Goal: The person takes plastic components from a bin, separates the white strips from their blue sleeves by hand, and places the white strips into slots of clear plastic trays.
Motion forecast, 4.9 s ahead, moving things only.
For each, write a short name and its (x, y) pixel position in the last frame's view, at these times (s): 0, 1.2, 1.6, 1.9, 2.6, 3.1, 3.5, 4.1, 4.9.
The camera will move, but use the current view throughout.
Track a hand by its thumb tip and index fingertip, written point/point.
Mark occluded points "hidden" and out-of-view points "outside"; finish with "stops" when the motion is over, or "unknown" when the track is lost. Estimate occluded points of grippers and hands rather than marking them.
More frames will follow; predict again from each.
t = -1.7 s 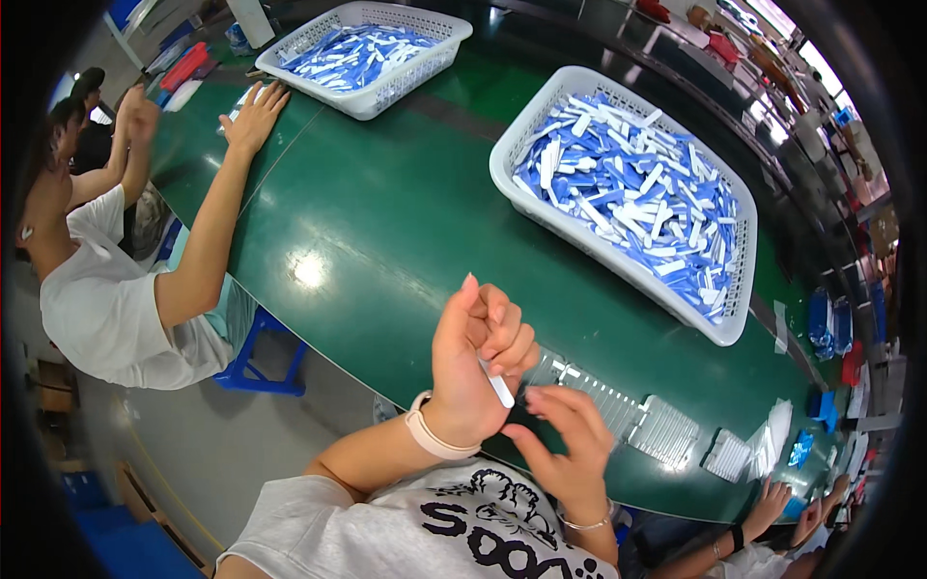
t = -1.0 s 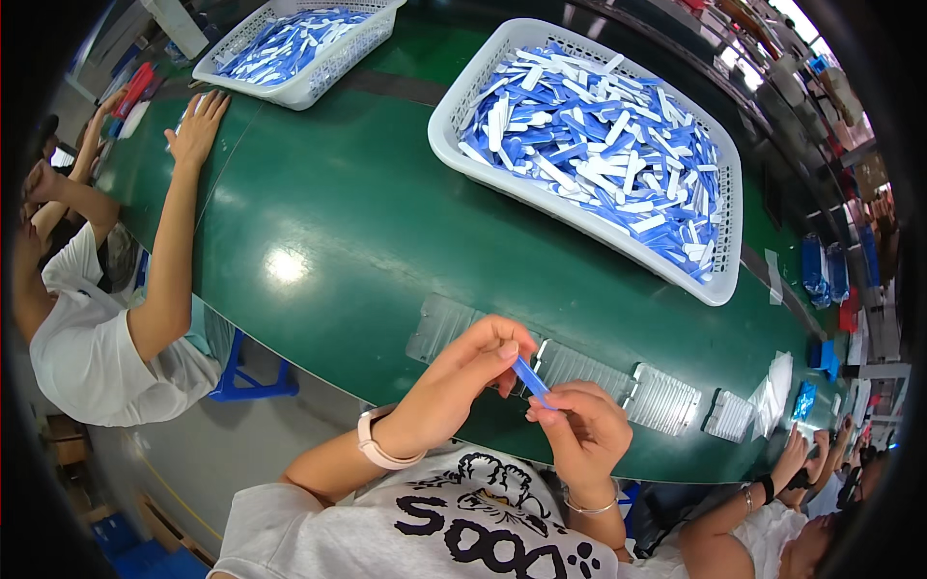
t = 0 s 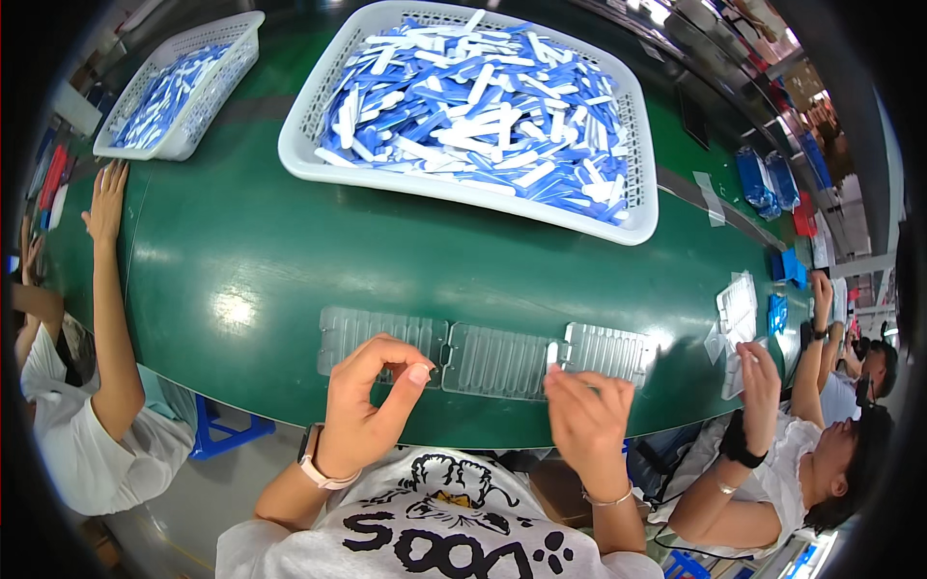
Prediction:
white and blue strip: (552, 358) (536, 369) (535, 368) (535, 371) (531, 366) (530, 366) (529, 366) (527, 368) (490, 376)
bunch of blue and white strips: hidden hidden (413, 73) (374, 35) (482, 44) (493, 44) (470, 26) (525, 36) (542, 44)
left hand: (420, 368)/(421, 365) (401, 119)/(404, 68) (395, 94)/(389, 66) (384, 69)/(377, 48) (486, 69)/(480, 36) (494, 69)/(465, 40) (481, 38)/(471, 40) (545, 27)/(543, 55) (556, 49)/(556, 62)
right hand: (563, 393)/(559, 381) (535, 397)/(554, 364) (535, 400)/(551, 370) (533, 400)/(549, 373) (533, 392)/(550, 368) (535, 392)/(546, 370) (535, 393)/(545, 372) (535, 394)/(546, 375) (570, 382)/(599, 347)

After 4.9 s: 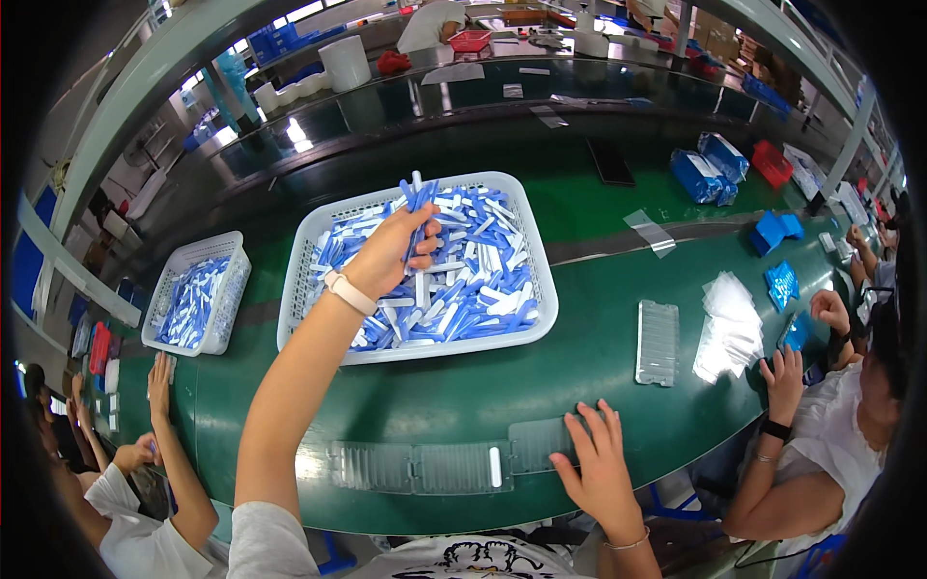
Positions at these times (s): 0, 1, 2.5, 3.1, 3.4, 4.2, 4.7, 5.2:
bunch of blue and white strips: (419, 207) (468, 392) (384, 457) (380, 457) (410, 468) (411, 461) (395, 460) (409, 460)
white and blue strip: hidden hidden (471, 447) (484, 468) (464, 462) stops
white and blue strip: hidden hidden (418, 468) (415, 471) (433, 481) (450, 471) (451, 470) (459, 475)
left hand: (429, 205)/(437, 214) (464, 382)/(480, 418) (395, 460)/(406, 462) (391, 462)/(402, 457) (418, 472)/(430, 471) (415, 465)/(434, 475) (400, 465)/(419, 474) (413, 468)/(430, 478)
right hand: (554, 459)/(571, 422) (527, 412)/(525, 385) (491, 464)/(496, 462) (480, 511)/(472, 488) (457, 497)/(457, 472) (485, 492)/(468, 476) (476, 489)/(459, 478) (477, 482)/(469, 459)

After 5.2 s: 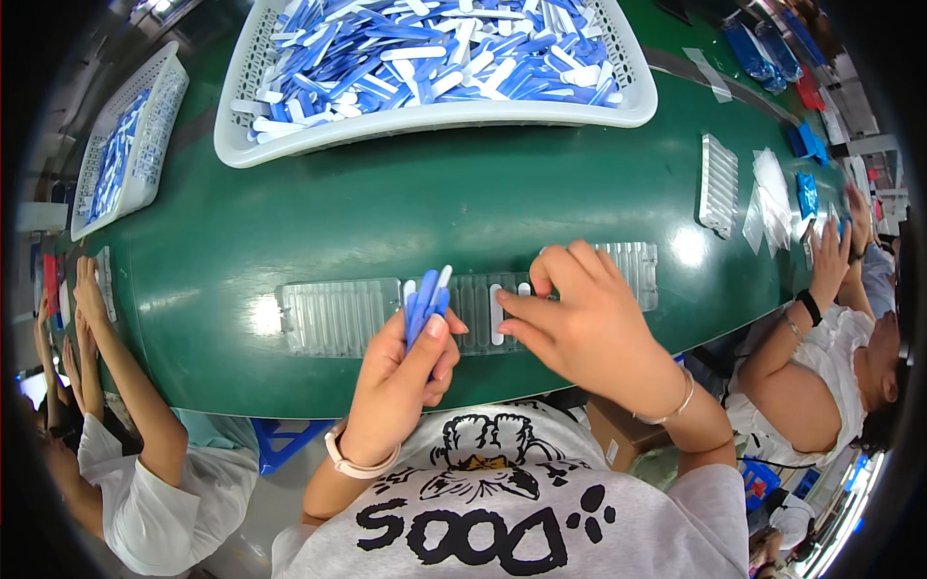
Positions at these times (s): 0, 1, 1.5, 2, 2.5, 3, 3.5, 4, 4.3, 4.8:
bunch of blue and white strips: (426, 301) (441, 313) (477, 343) (411, 322) (408, 330) (405, 334) (414, 356) (399, 348) (391, 334) (392, 343)
white and blue strip: (495, 320) (514, 332) (497, 315) stops
white and blue strip: hidden hidden hidden (468, 285) (468, 319) (462, 325) stops
white and blue strip: hidden hidden hidden hidden hidden hidden (456, 347) (451, 345) (457, 326) (457, 326)
white and blue strip: hidden hidden hidden hidden hidden hidden hidden (448, 333) (424, 324) (440, 333)
left hand: (437, 315)/(457, 327) (450, 327)/(468, 338) (487, 351)/(500, 364) (420, 336)/(443, 351) (420, 337)/(440, 338) (417, 344)/(437, 344) (435, 360)/(449, 368) (423, 347)/(433, 361) (412, 341)/(423, 351) (420, 343)/(423, 352)
right hand: (521, 330)/(511, 295) (515, 384)/(520, 332) (523, 331)/(518, 305) (512, 336)/(507, 329) (523, 344)/(489, 310) (503, 364)/(491, 335) (476, 348)/(464, 336) (479, 347)/(466, 332) (517, 331)/(522, 325) (463, 305)/(463, 284)

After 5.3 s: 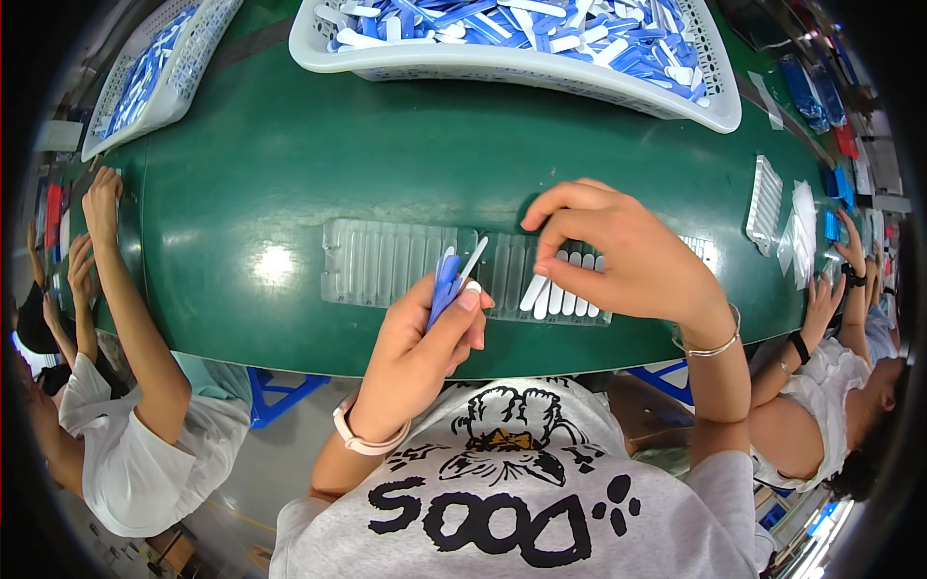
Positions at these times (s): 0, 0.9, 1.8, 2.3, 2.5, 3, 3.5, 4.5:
bunch of blue and white strips: (450, 284) (488, 324) (460, 302) (444, 304) (456, 309) (457, 299) (444, 309) (441, 314)
white and blue strip: (472, 262) (527, 308) (519, 290) (515, 281) stops
white and blue strip: hidden hidden hidden hidden hidden (496, 281) (483, 305) (497, 267)
left hand: (471, 290)/(489, 301) (506, 337)/(514, 354) (487, 325)/(511, 320) (453, 309)/(486, 309) (465, 314)/(496, 318) (468, 294)/(496, 314) (456, 314)/(490, 336) (439, 300)/(466, 304)
right hand: (550, 263)/(556, 256) (536, 320)/(532, 302) (570, 248)/(557, 244) (526, 270)/(532, 228) (508, 274)/(518, 235) (510, 278)/(512, 267) (514, 317)/(510, 308) (507, 265)/(508, 221)

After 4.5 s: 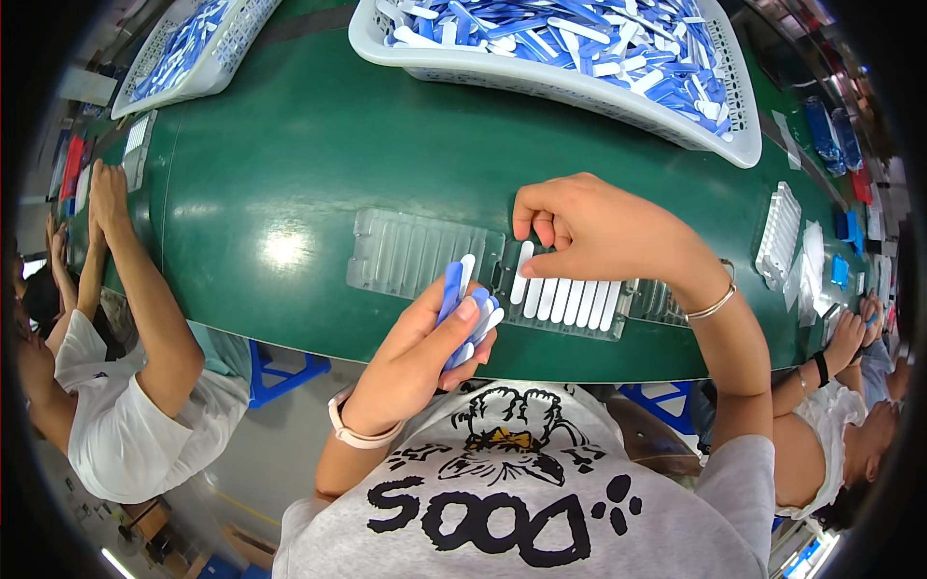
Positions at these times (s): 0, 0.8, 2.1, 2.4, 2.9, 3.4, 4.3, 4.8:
bunch of blue and white strips: (466, 310) (569, 331) (600, 302) (598, 302) (616, 331) (616, 319) (614, 318) (614, 378)
white and blue strip: hidden (600, 306) (657, 256) (647, 284) (653, 283) stops
white and blue strip: hidden hidden hidden hidden (612, 313) (656, 328) (653, 286) (661, 286)
left hand: (468, 296)/(490, 304) (573, 316)/(585, 332) (610, 298)/(611, 317) (604, 298)/(609, 314) (630, 323)/(632, 332) (629, 313)/(626, 329) (630, 315)/(626, 340) (642, 357)/(638, 408)
right hand: (531, 271)/(536, 230) (615, 308)/(618, 294) (655, 272)/(663, 243) (652, 302)/(663, 239) (640, 329)/(648, 296) (670, 345)/(682, 355) (657, 293)/(671, 248) (663, 338)/(656, 320)

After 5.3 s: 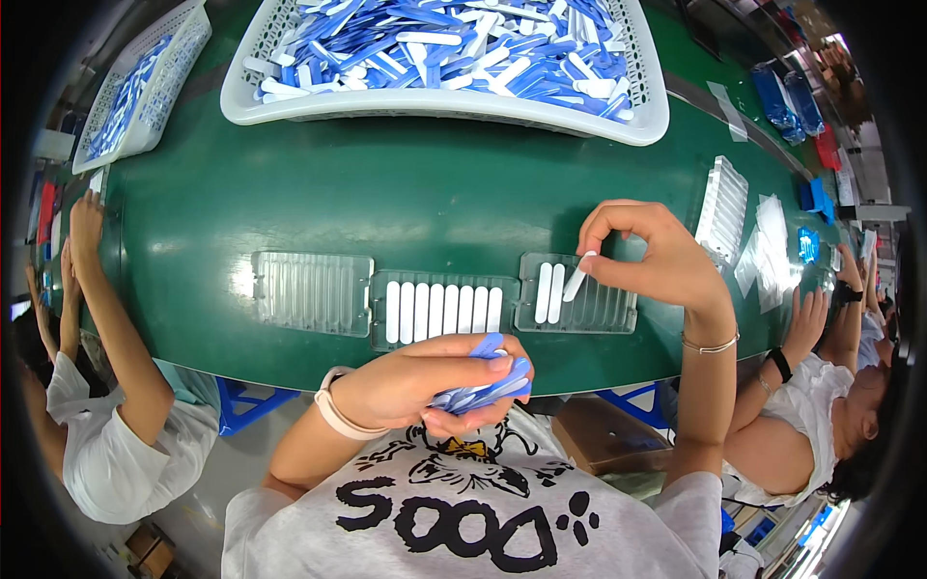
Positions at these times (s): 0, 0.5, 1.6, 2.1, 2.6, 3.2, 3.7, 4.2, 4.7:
bunch of blue and white strips: (488, 381) (497, 334) (476, 316) (511, 356) (524, 379) (544, 379) (533, 358) stops
white and blue strip: (578, 278) (557, 387) (568, 294) stops
white and blue strip: hidden hidden (539, 361) (599, 279) (592, 286) stops
white and blue strip: hidden hidden hidden hidden hidden (593, 332) (603, 295) stops
white and blue strip: hidden hidden hidden (544, 355) (557, 385) (571, 395) (561, 368) (566, 363) (590, 349)
left hand: (506, 357)/(519, 394) (524, 321)/(550, 348) (521, 330)/(520, 344) (516, 304)/(546, 363) (538, 348)/(548, 373) (559, 360)/(563, 384) (541, 329)/(552, 359) (537, 331)/(555, 357) (543, 332)/(549, 373)
right hand: (591, 268)/(599, 260) (581, 407)/(595, 429) (580, 302)/(578, 274) (604, 273)/(609, 254) (592, 278)/(599, 257) (618, 321)/(628, 309) (606, 337)/(611, 325) (574, 372)/(577, 355) (615, 332)/(619, 331)

